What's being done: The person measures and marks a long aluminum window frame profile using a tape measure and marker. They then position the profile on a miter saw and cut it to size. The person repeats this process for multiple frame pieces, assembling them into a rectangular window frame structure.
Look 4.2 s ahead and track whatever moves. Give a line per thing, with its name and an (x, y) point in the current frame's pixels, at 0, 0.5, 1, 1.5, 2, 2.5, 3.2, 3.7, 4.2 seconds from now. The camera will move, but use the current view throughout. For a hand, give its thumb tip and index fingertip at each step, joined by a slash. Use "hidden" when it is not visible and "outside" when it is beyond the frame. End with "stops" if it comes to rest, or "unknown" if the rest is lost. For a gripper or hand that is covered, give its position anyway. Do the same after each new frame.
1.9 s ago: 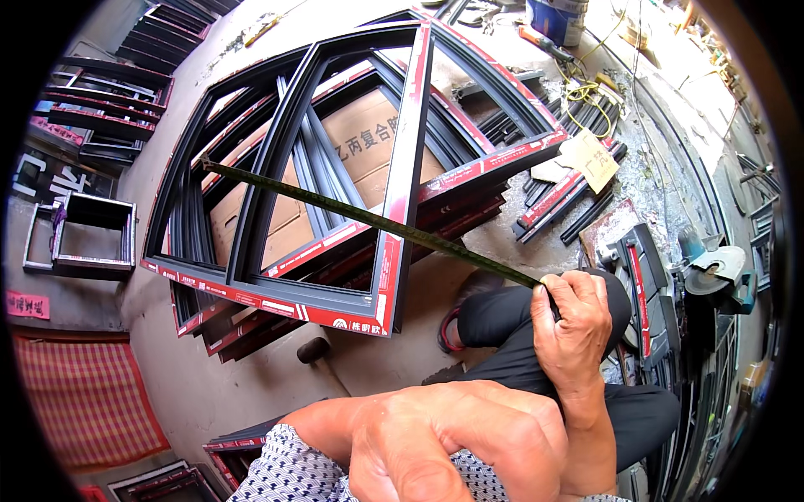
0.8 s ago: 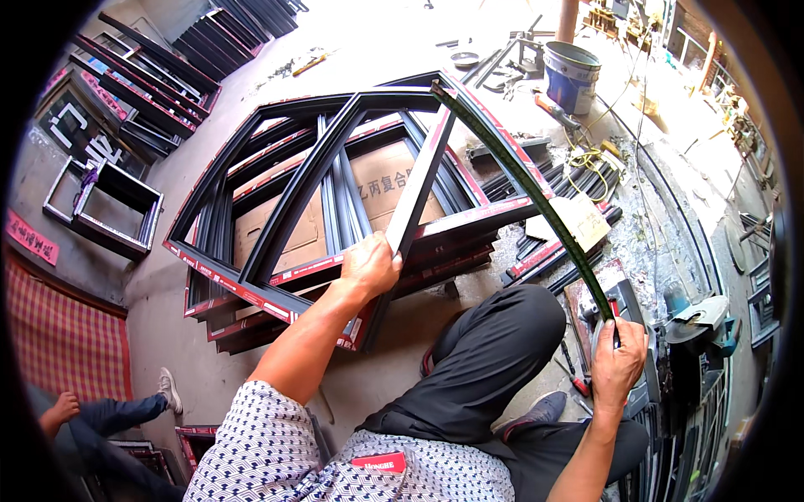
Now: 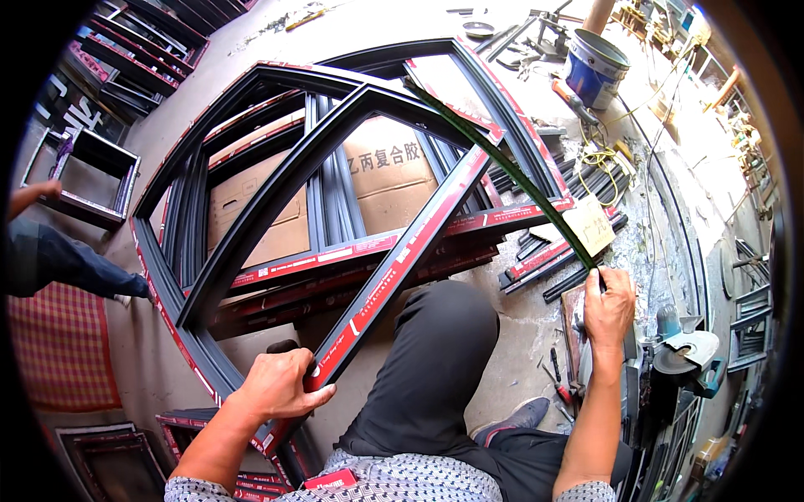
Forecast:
green tape measure: (518, 173) (482, 130) (468, 124) (469, 123) stops
black window frame with crossbar: (266, 201) (279, 181) stops
left hand: (331, 386)/(305, 372) (385, 197)/(376, 207) (428, 106)/(435, 121) stops
right hand: (595, 274)/(599, 271) (563, 192)/(569, 193) (553, 173)/(559, 173) stops

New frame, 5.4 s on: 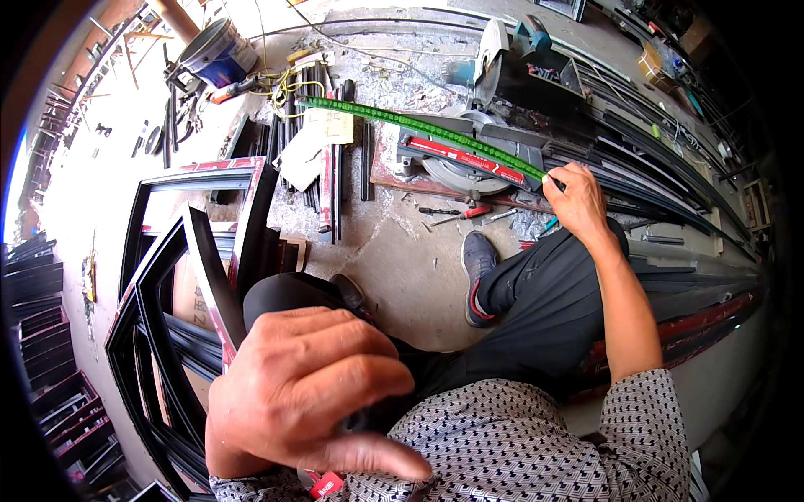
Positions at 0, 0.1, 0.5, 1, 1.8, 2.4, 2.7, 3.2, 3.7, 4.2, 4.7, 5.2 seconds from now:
green tape measure: (433, 129) (430, 128) (442, 138) (448, 131) (473, 146) (477, 158) (474, 152) (473, 152) (471, 155) stops
left hand: (428, 479)/(394, 385) (426, 409)/(382, 330) (353, 239)/(335, 223) (348, 175)/(330, 172) (388, 178)/(375, 174) (439, 188)/(441, 175) (450, 177)/(461, 156) (448, 173)/(457, 155) (449, 174)/(456, 158) (450, 170)/(455, 164) (449, 166)/(453, 159) (459, 172)/(461, 154)
right hand: (547, 179)/(550, 176) (546, 178)/(548, 175) (552, 176)/(556, 177) (554, 159)/(560, 162) (562, 168)/(566, 170) (555, 197)/(557, 200) (556, 192)/(559, 193) (555, 190)/(557, 193) (554, 192)/(556, 194) (557, 190)/(558, 191) (555, 183)/(557, 184) (553, 172)/(555, 172)

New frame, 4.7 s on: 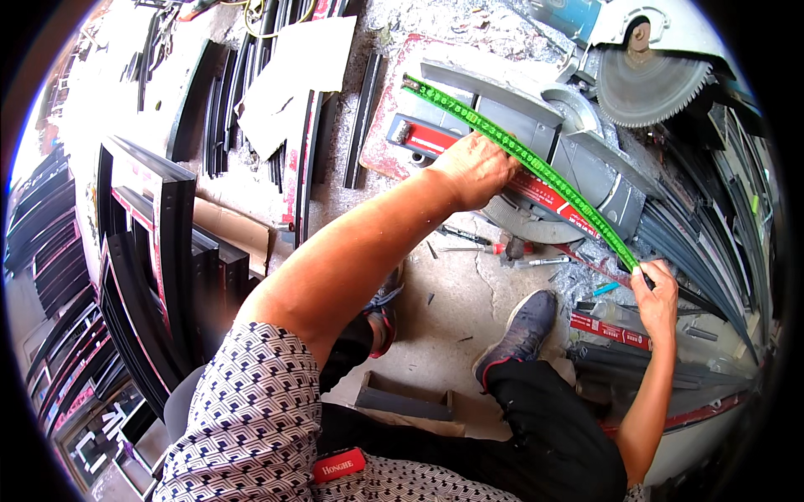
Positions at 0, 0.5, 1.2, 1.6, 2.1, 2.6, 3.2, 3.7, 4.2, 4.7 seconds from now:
green tape measure: (534, 163) (534, 157) (532, 178) (528, 181) stops
short aluminum profile with red film: (518, 179) (522, 179) (515, 185) (516, 187) (517, 186) (537, 191) (544, 189) (553, 195) stops
left hand: (497, 174)/(507, 162) (508, 198)/(524, 167) (506, 188)/(516, 158) (504, 187)/(510, 163) (501, 183)/(506, 163) (488, 178)/(502, 150) (476, 173)/(495, 144) (490, 183)/(514, 150) (543, 242)/(573, 205) (544, 243)/(572, 204)
right hand: (638, 271)/(639, 271) (644, 256)/(646, 253) (640, 255)/(643, 252) (638, 257)/(641, 253) (634, 255)/(635, 253) (626, 250)/(627, 247) (617, 243)/(617, 241) stops

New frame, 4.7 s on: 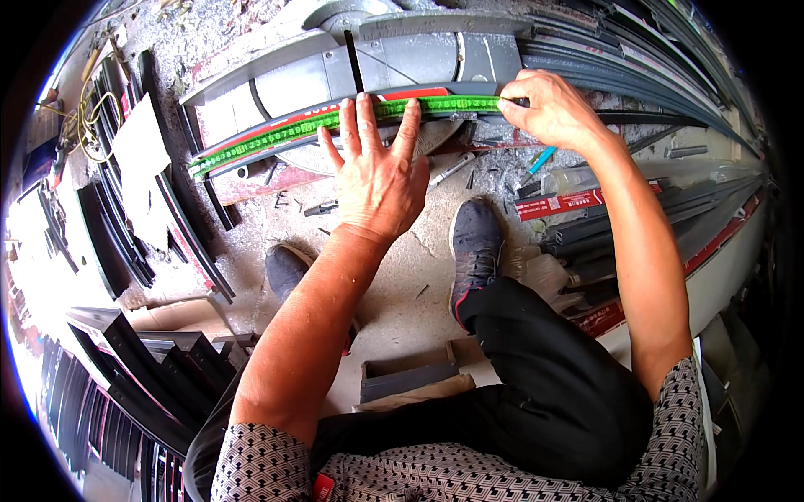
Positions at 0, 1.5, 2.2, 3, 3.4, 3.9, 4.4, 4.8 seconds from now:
green tape measure: (352, 115) (378, 107) (379, 109) (357, 110) (353, 112) (350, 113) (341, 116) (343, 115)
short aluminum profile with red film: (337, 125) (376, 113) (377, 114) (347, 123) stops
left hand: (420, 160)/(416, 102) (391, 124)/(372, 104) (390, 124)/(374, 103) (421, 149)/(417, 97) (449, 159)/(440, 97) (442, 159)/(431, 97) unknown

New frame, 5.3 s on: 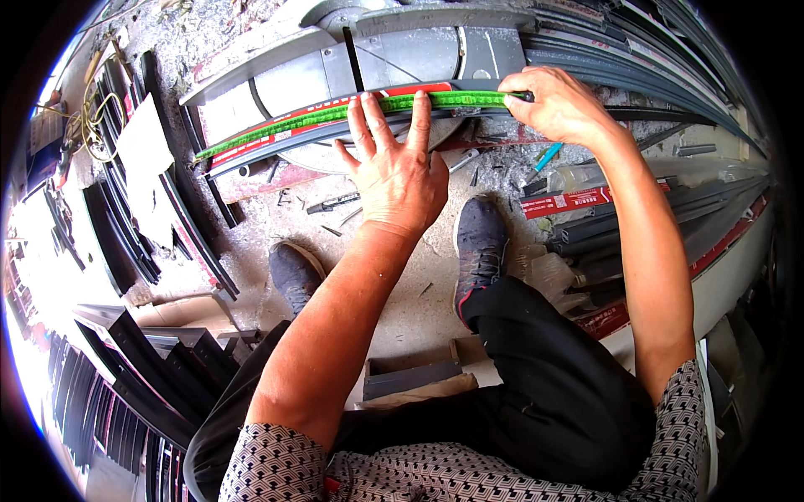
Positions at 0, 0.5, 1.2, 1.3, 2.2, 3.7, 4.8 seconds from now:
green tape measure: (344, 112) (347, 110) (380, 104) (378, 104) (385, 103) (343, 113) (346, 112)
white marker pen: (464, 161) (464, 161) (464, 161) (464, 161) (483, 171) (460, 40) (442, 50)
right hand: (511, 100)/(506, 90) (507, 100)/(508, 88) (513, 144)/(521, 145) (479, 166)/(486, 167) (459, 178)/(468, 184) (432, 63)/(438, 62) (422, 73)/(426, 72)

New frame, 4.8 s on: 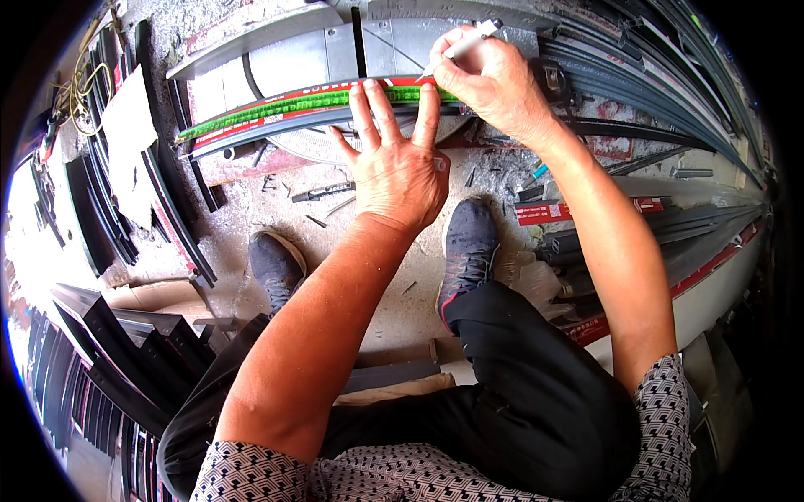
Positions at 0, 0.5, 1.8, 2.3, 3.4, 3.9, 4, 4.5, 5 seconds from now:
white marker pen: (465, 44) (464, 44) (462, 45) (462, 45) (459, 45) (459, 45) (460, 45) (485, 38) (520, 143)
right hand: (433, 65)/(436, 64) (432, 64)/(436, 65) (431, 65)/(436, 65) (429, 66)/(433, 65) (431, 64)/(433, 63) (429, 63)/(432, 63) (429, 63)/(433, 64) (448, 54)/(449, 50) (482, 145)/(487, 136)

